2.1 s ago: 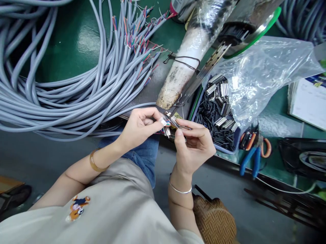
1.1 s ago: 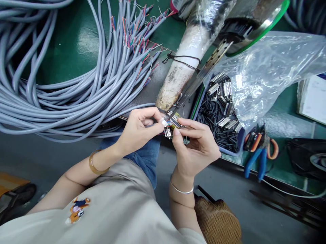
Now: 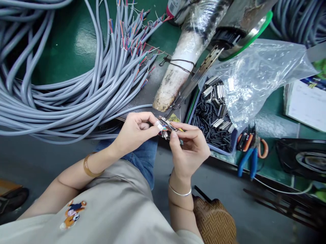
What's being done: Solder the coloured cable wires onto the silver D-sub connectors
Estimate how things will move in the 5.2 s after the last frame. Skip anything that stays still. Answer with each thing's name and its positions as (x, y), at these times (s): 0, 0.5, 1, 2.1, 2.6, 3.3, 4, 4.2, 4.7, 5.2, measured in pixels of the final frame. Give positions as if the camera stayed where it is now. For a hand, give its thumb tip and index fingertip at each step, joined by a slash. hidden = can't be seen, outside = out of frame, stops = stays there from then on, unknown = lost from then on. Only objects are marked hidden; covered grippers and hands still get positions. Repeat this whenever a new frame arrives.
thin silver solder wire: (180, 115) (180, 115) (180, 113) (189, 122) (184, 114) (183, 113) (181, 113) (183, 114) (181, 116) (180, 113)
left hand: (170, 130)/(158, 131) (164, 125)/(157, 129) (164, 124)/(156, 127) (164, 130)/(156, 132) (166, 125)/(158, 128) (167, 125)/(158, 128) (166, 125)/(159, 128) (169, 127)/(159, 130) (166, 128)/(159, 132) (167, 124)/(161, 129)
right hand: (171, 132)/(173, 136) (170, 131)/(171, 135) (169, 128)/(171, 131) (199, 148)/(218, 140) (170, 133)/(171, 135) (170, 132)/(172, 134) (169, 131)/(171, 135) (169, 131)/(172, 136) (170, 132)/(172, 134) (169, 126)/(171, 129)

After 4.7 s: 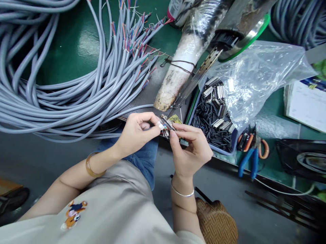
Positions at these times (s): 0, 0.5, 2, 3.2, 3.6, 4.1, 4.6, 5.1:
left hand: (167, 128)/(160, 131) (168, 124)/(162, 128) (164, 126)/(157, 127) (166, 121)/(158, 123) (172, 120)/(157, 124) (169, 120)/(156, 122) (164, 133)/(155, 130) (164, 125)/(155, 125)
right hand: (171, 131)/(173, 133) (170, 126)/(172, 128) (166, 131)/(166, 134) (166, 126)/(168, 128) (166, 126)/(168, 130) (164, 127)/(166, 131) unknown

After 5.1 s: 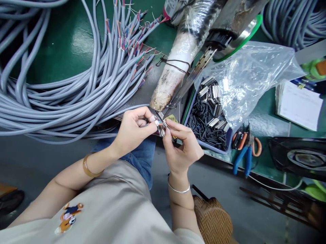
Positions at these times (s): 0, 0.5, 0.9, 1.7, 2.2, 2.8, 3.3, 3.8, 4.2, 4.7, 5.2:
grey cable end with silver D-sub connector: (161, 121) (163, 119) (162, 118) (161, 120) (164, 144) (162, 142) (165, 149) (168, 150) (167, 145) (166, 138) (161, 147)
thin silver solder wire: (180, 113) (182, 111) hidden hidden (187, 118) (187, 131) (188, 130) (200, 129) (185, 124) (198, 118) (184, 128)
left hand: (160, 125)/(151, 125) (162, 121)/(153, 122) (161, 121)/(153, 122) (165, 126)/(153, 124) (157, 148)/(158, 145) (154, 146)/(155, 140) (153, 148)/(158, 149) (154, 152)/(154, 154) (156, 155)/(159, 161) (156, 146)/(155, 145) (154, 151)/(155, 152)
right hand: (164, 130)/(166, 134) (164, 126)/(167, 129) (164, 127)/(168, 132) (163, 129)/(164, 135) (166, 143)/(170, 150) (176, 158)/(174, 161) (156, 147)/(158, 140) (172, 154)/(174, 145) (167, 147)/(167, 135) (176, 137)/(178, 130) (159, 152)/(159, 143)

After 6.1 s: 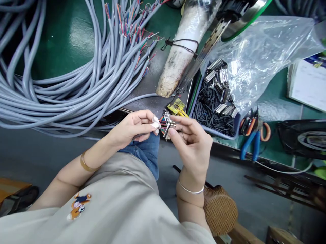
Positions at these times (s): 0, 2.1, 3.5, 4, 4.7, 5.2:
grey cable end with silver D-sub connector: (168, 127) (159, 131) (169, 110) (170, 108) (170, 106) (170, 110)
thin silver solder wire: (188, 100) (199, 113) (187, 98) hidden hidden hidden
left hand: (164, 127)/(155, 125) (145, 135)/(143, 136) (167, 110)/(160, 113) (167, 108)/(162, 111) (168, 110)/(164, 114) (168, 114)/(162, 115)
right hand: (169, 130)/(169, 118) (179, 144)/(181, 142) (172, 118)/(173, 119) (172, 114)/(173, 115) (170, 113)/(173, 114) (174, 119)/(176, 119)

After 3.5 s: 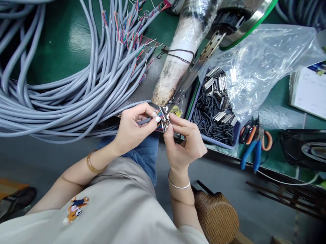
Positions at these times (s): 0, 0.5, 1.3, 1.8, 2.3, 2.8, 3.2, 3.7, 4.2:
grey cable end with silver D-sub connector: (164, 119) (165, 117) (166, 115) (165, 119) (161, 142) (177, 186) (163, 143) (164, 145) (163, 146)
thin silver solder wire: (182, 107) hidden hidden hidden (227, 118) (210, 112) (190, 109) (184, 109) (184, 111)
small black heat-shrink sleeve: hidden hidden hidden hidden hidden (206, 116) (171, 138) (161, 138) (159, 138)
left hand: (162, 119)/(155, 121) (162, 117)/(157, 120) (163, 119)/(159, 123) (163, 122)/(157, 124) (154, 152)/(153, 149) (167, 178)/(165, 180) (159, 143)/(156, 141) (160, 145)/(156, 144) (158, 147)/(154, 147)
right hand: (168, 126)/(168, 129) (167, 122)/(167, 124) (166, 121)/(168, 123) (169, 127)/(171, 128) (224, 132)/(220, 133) (205, 116)/(206, 116) (183, 138)/(180, 139) (167, 138)/(165, 142) (167, 139)/(164, 145)

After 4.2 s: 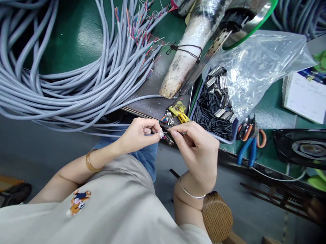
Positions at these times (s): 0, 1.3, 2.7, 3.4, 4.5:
grey cable end with silver D-sub connector: (168, 138) (168, 121) (172, 109) stops
thin silver solder wire: (191, 103) (184, 106) (184, 99) hidden hidden
left hand: (164, 138)/(159, 139) (169, 133)/(159, 130) (169, 110)/(162, 111) stops
right hand: (173, 130)/(170, 135) (179, 131)/(180, 132) (179, 115)/(181, 118) (177, 113)/(178, 114) (173, 112)/(173, 113)

